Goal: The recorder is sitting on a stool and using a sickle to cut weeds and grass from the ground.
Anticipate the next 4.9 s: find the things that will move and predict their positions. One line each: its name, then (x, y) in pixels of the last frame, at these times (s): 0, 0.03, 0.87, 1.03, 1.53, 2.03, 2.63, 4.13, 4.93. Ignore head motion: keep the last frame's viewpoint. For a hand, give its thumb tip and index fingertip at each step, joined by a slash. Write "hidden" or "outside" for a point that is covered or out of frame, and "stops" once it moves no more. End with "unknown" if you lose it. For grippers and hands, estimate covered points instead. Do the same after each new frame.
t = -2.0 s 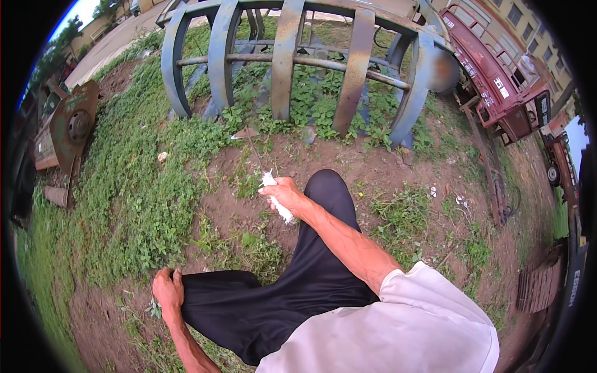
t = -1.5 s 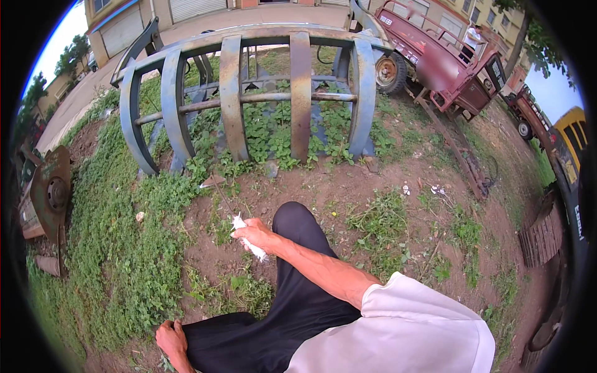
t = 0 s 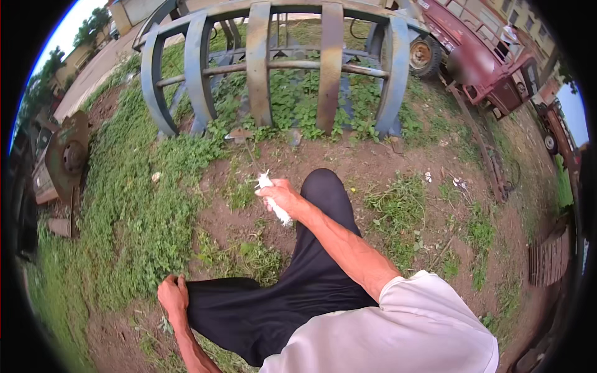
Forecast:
sickle with white cloth-wrapped handle: (263, 179) (260, 179) (251, 172) (251, 172) (226, 150) (230, 200) (224, 202) (255, 224) (257, 227)
left hand: (180, 281)/(176, 287) (180, 280)/(176, 285) (180, 285)/(177, 289) (179, 286)/(176, 290) (182, 286)/(179, 290) (183, 318)/(181, 318) (169, 303)/(171, 304) (175, 311)/(177, 312) (182, 314)/(183, 316)
right hand: (252, 196)/(255, 198) (254, 194)/(257, 195) (258, 175)/(244, 181) (262, 176)/(241, 179) (235, 156)/(222, 160) (230, 199)/(236, 204) (224, 204)/(232, 207) (259, 226)/(265, 224) (260, 229)/(266, 227)

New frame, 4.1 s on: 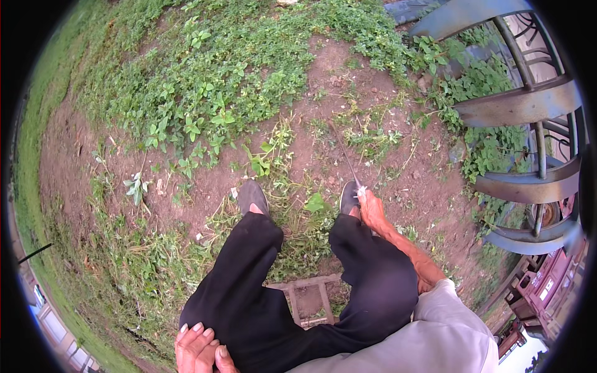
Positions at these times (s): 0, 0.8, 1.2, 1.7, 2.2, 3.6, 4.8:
sickle with white cloth-wrapped handle: (356, 181) (355, 187) (323, 116) (346, 179) (327, 166) (355, 188) (287, 153)
right hand: (360, 191)/(364, 193) (357, 195)/(362, 197) (323, 126)/(329, 132) (350, 188)/(356, 189) (332, 179)/(340, 179) (361, 196)/(370, 197) (294, 165)/(304, 165)

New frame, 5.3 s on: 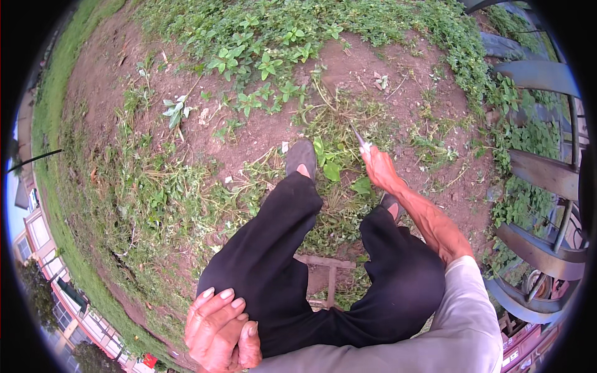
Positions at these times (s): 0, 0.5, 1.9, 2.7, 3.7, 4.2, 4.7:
sickle with white cloth-wrapped handle: (361, 142) (378, 175) (308, 129) (347, 67) (319, 95) (335, 101) (316, 128)
left hand: (248, 325)/(246, 320) (241, 322)/(241, 321) (243, 325)/(241, 323) (239, 318)/(236, 316) (230, 317)/(229, 314) (231, 319)/(230, 317) (230, 310)/(230, 309)
right hand: (364, 154)/(371, 158) (378, 184)/(386, 185) (314, 140)/(326, 139) (347, 81)/(354, 90) (318, 105)/(327, 112) (335, 111)/(342, 119) (314, 133)/(326, 140)

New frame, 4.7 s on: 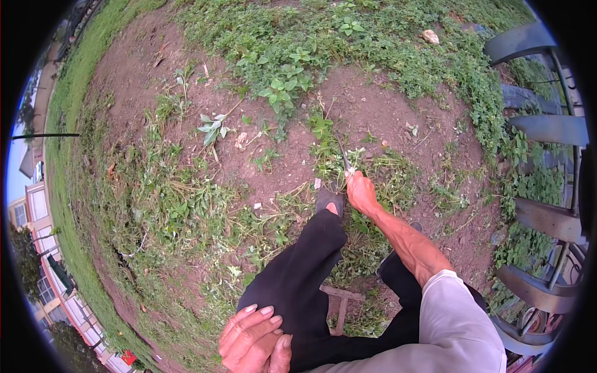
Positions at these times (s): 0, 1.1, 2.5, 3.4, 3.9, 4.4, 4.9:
sickle with white cloth-wrapped handle: (347, 166) (314, 151) (401, 147) (419, 123) (437, 137) (416, 206) (420, 98)
left hand: (282, 333)/(280, 332) (281, 340)/(277, 337) (284, 337)/(284, 334) (297, 325)/(297, 317) (301, 328)/(300, 317) (307, 326)/(307, 316) (315, 332)/(314, 321)
right hand: (346, 171)/(354, 178) (312, 159)/(321, 166) (401, 154)/(405, 164) (416, 124)/(416, 135) (436, 143)/(437, 153) (415, 210)/(417, 217) (417, 108)/(418, 119)

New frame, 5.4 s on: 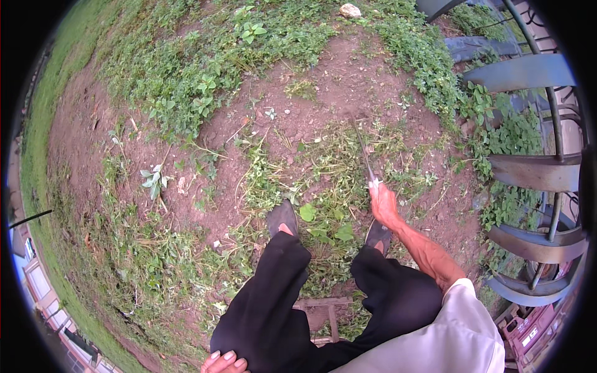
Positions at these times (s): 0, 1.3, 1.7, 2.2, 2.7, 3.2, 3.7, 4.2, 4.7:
sickle with white cloth-wrapped handle: (372, 177) (295, 172) (326, 84) (384, 175) (429, 149) (424, 148) (432, 202) (445, 148) (409, 211)
left hand: outside/(243, 369) outside/(250, 368) outside/(247, 369) outside/(248, 368) (262, 371)/(260, 361) (261, 369)/(258, 357) (271, 369)/(265, 357) outside/(271, 362) (277, 367)/(271, 354)
right hand: (370, 182)/(376, 188) (299, 175)/(308, 179) (322, 93)/(331, 105) (386, 181)/(393, 187) (427, 152)/(424, 163) (421, 154)/(422, 165) (431, 207)/(428, 216) (441, 154)/(436, 168) (412, 214)/(409, 223)

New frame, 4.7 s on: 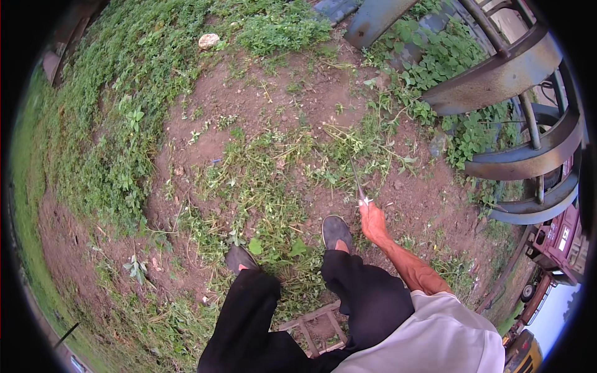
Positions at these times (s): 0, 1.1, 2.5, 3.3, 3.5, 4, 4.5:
sickle with white cloth-wrapped handle: (362, 195) (340, 79) (317, 122) (330, 122) (353, 160) (292, 105) (319, 140)
left hand: outside outside outside/(190, 371) outside/(191, 369) outside outside unknown
right hand: (364, 198)/(369, 206) (338, 89)/(346, 98) (310, 131)/(318, 146) (333, 126)/(339, 140) (349, 165)/(356, 178) (292, 111)/(302, 120) (321, 147)/(330, 154)

